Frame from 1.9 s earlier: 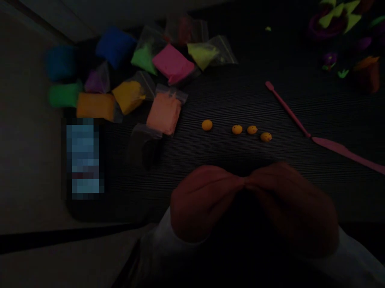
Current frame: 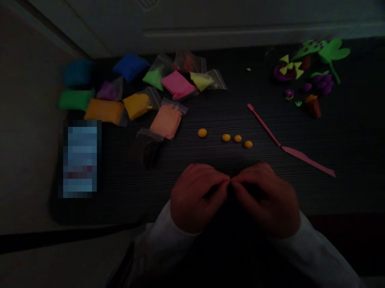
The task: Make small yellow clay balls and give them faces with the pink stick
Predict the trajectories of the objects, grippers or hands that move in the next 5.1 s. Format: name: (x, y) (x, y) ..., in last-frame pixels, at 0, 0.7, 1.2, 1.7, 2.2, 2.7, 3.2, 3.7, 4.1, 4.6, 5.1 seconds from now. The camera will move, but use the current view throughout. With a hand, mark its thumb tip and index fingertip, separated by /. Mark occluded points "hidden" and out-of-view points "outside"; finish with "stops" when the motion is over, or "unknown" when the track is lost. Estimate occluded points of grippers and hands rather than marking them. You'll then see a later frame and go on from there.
small peach clay piece: (230, 180) (226, 175) (227, 176) (229, 180) (228, 186) (229, 187) (210, 156) (206, 150) (206, 150) stops
left hand: (225, 182)/(229, 180) (224, 179)/(228, 176) (225, 180)/(230, 177) (227, 184)/(231, 185) (228, 186)/(233, 185) (229, 187)/(232, 186) (209, 157)/(211, 151) (205, 156)/(209, 148) stops
right hand: (237, 186)/(234, 184) (246, 194)/(252, 192) (242, 187)/(239, 174) (239, 187)/(230, 180) (241, 190)/(229, 186) (250, 189)/(247, 187) (252, 189)/(251, 188) (288, 174)/(284, 184) (303, 163)/(290, 180) (291, 160)/(285, 170) (303, 174)/(296, 185)

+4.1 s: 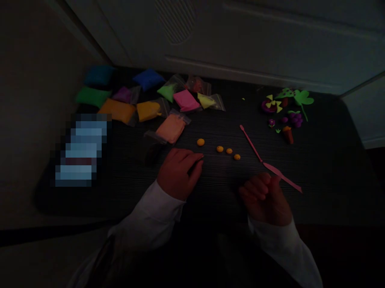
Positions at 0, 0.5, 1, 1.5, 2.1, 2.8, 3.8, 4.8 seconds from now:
left hand: (201, 164)/(203, 156) (201, 163)/(202, 155) (200, 164)/(204, 156) (201, 164)/(202, 156) (201, 165)/(203, 158) (209, 209)/(238, 209) (214, 252)/(233, 222) (222, 215)/(231, 213)
right hand: (275, 175)/(266, 189) (267, 172)/(262, 180) (273, 183)/(269, 192) (264, 190)/(264, 195) (256, 196)/(259, 197) (220, 219)/(235, 215) (216, 224)/(241, 203) (219, 203)/(231, 192)

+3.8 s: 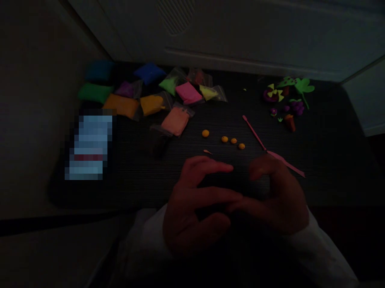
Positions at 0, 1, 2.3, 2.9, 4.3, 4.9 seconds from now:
left hand: (232, 221)/(244, 200) (232, 197)/(240, 195) (213, 170)/(211, 172) (218, 166)/(220, 165) (203, 162)/(233, 162) (203, 165)/(233, 163)
right hand: (227, 204)/(251, 183) (228, 187)/(238, 176) (239, 186)/(252, 169) (243, 178)/(244, 169) (235, 165)/(241, 155) (235, 164)/(242, 154)

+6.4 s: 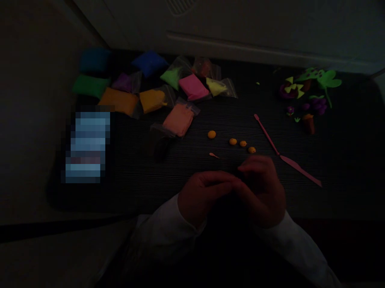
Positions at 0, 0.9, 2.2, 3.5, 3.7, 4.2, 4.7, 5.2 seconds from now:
left hand: (237, 186)/(238, 181) (245, 190)/(248, 192) (212, 160)/(216, 155) (209, 159)/(207, 157) (209, 159)/(206, 158) (208, 158)/(207, 155) (208, 159)/(208, 152) (241, 186)/(247, 181)
right hand: (234, 184)/(240, 171) (250, 194)/(248, 182) (262, 179)/(262, 178) (297, 183)/(294, 185) (293, 182)/(292, 185) (282, 172)/(279, 168) (280, 178)/(273, 162) (248, 182)/(247, 168)

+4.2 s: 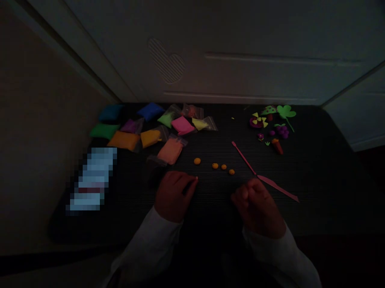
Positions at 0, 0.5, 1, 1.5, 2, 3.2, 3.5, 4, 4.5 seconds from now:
left hand: (196, 182)/(195, 179) (195, 183)/(194, 177) (220, 206)/(225, 201) (217, 200)/(221, 198) (212, 196)/(216, 194) (212, 191)/(216, 189) (210, 191)/(212, 191) stops
right hand: (249, 190)/(249, 187) (248, 196)/(245, 182) (227, 202)/(227, 189) (227, 202)/(224, 190) (229, 200)/(227, 192) (239, 184)/(231, 175) (237, 193)/(234, 188) (238, 197)/(235, 191) (238, 199)/(235, 193)

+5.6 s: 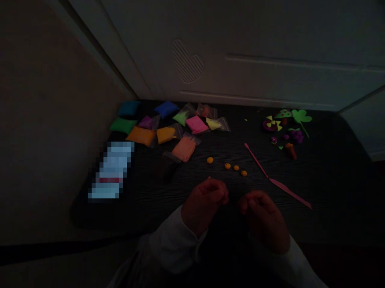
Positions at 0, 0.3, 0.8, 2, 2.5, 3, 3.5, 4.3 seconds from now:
left hand: (226, 193)/(223, 194) (224, 190)/(225, 192) (231, 197)/(232, 198) (219, 192)/(239, 191) (233, 203)/(240, 195) (232, 199)/(232, 198) (232, 200)/(231, 196) (232, 197)/(231, 196)
right hand: (250, 201)/(246, 199) (249, 200)/(245, 199) (236, 199)/(236, 191) (240, 193)/(239, 188) (241, 194)/(237, 190) (245, 199)/(237, 192) (233, 203)/(228, 190) (235, 203)/(235, 196)

